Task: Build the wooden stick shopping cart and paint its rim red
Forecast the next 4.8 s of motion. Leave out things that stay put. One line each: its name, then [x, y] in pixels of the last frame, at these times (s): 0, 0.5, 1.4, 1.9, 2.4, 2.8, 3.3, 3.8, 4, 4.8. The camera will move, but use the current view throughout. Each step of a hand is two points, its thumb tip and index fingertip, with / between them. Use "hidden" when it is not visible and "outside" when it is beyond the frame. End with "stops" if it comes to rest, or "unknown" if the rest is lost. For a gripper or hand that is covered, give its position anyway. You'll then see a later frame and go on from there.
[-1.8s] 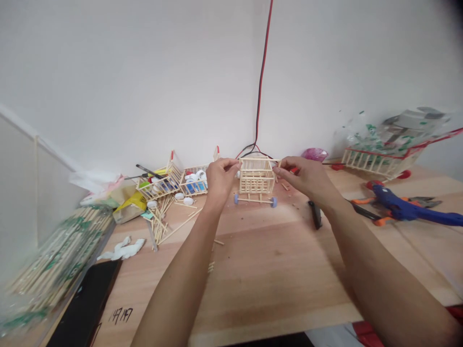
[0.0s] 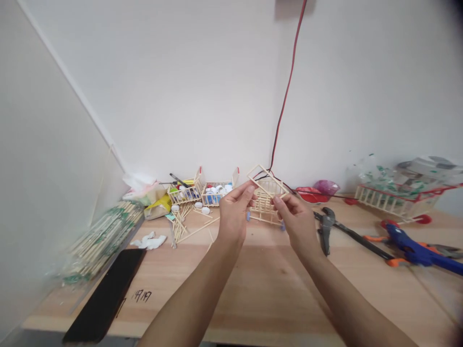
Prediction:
rectangular wooden stick frame: [268, 183] [247, 229] [254, 241] [250, 241] stops
left hand: [256, 185]/[257, 180] [244, 218]/[248, 221] [258, 228]/[258, 232] [256, 226]/[255, 233] stops
right hand: [274, 197]/[275, 207] [279, 208]/[267, 199] [259, 220]/[260, 224] [258, 224]/[258, 227] stops

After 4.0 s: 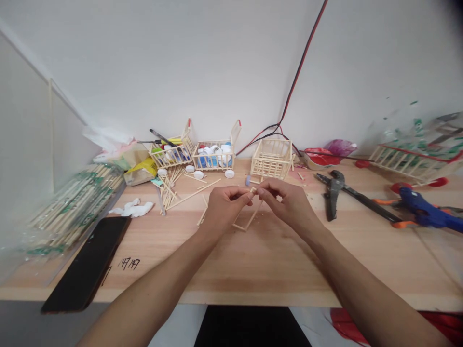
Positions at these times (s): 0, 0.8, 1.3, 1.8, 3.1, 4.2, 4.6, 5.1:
rectangular wooden stick frame: [248, 210] [250, 211] [249, 210] [251, 209] [254, 207] [261, 202] [251, 205] [250, 207]
left hand: [256, 192]/[256, 198] [256, 193]/[255, 201] [255, 193]/[256, 200] [251, 192]/[253, 201] [236, 181]/[232, 192] [242, 183]/[245, 185] [256, 196]/[256, 198] [255, 197]/[255, 203]
right hand: [258, 190]/[256, 195] [259, 190]/[257, 195] [258, 190]/[257, 196] [259, 190]/[259, 197] [264, 185]/[262, 192] [272, 178]/[270, 185] [263, 185]/[261, 192] [261, 188]/[260, 196]

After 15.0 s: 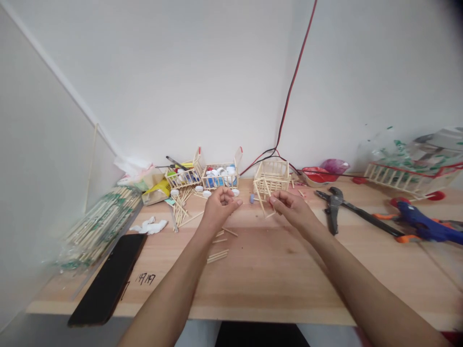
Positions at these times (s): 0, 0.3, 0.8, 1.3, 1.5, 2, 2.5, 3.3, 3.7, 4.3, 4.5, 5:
rectangular wooden stick frame: [265, 198] [271, 196] [288, 186] [286, 187] [283, 188] [283, 189] [283, 188] [266, 202] [265, 202] [268, 199] [272, 198] [279, 191]
left hand: [243, 201]/[236, 197] [252, 206]/[250, 204] [216, 182]/[210, 193] [240, 199]/[235, 202] [239, 195]/[233, 203] [241, 193]/[233, 207] [243, 198]/[235, 198] [257, 209]/[254, 190] [253, 203]/[254, 206] [260, 209]/[252, 212] [238, 196]/[233, 199] [243, 203]/[243, 202]
right hand: [269, 197]/[273, 206] [272, 195]/[271, 201] [287, 187]/[289, 193] [285, 190]/[287, 195] [284, 189]/[286, 195] [283, 191]/[285, 196] [284, 190]/[285, 195] [268, 202]/[266, 203] [268, 202]/[266, 205] [270, 199]/[269, 202] [274, 197]/[273, 201] [281, 191]/[281, 196]

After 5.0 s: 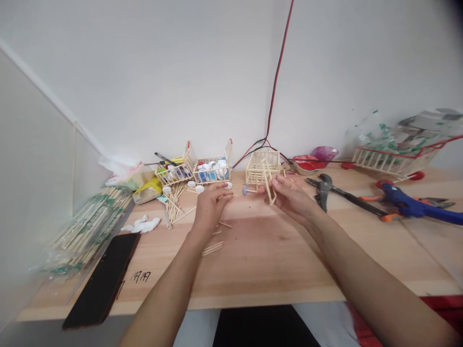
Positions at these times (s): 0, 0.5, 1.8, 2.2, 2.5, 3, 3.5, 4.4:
rectangular wooden stick frame: [269, 181] [256, 188] [251, 210] [252, 216] [252, 218] stops
left hand: [234, 195]/[235, 195] [234, 193]/[235, 196] [246, 199]/[247, 204] [253, 203]/[251, 209] [254, 205]/[251, 211] stops
right hand: [270, 181]/[271, 186] [261, 187]/[265, 194] [252, 194]/[250, 188] [254, 197]/[252, 195] [254, 199]/[254, 199] [253, 200]/[255, 203] stops

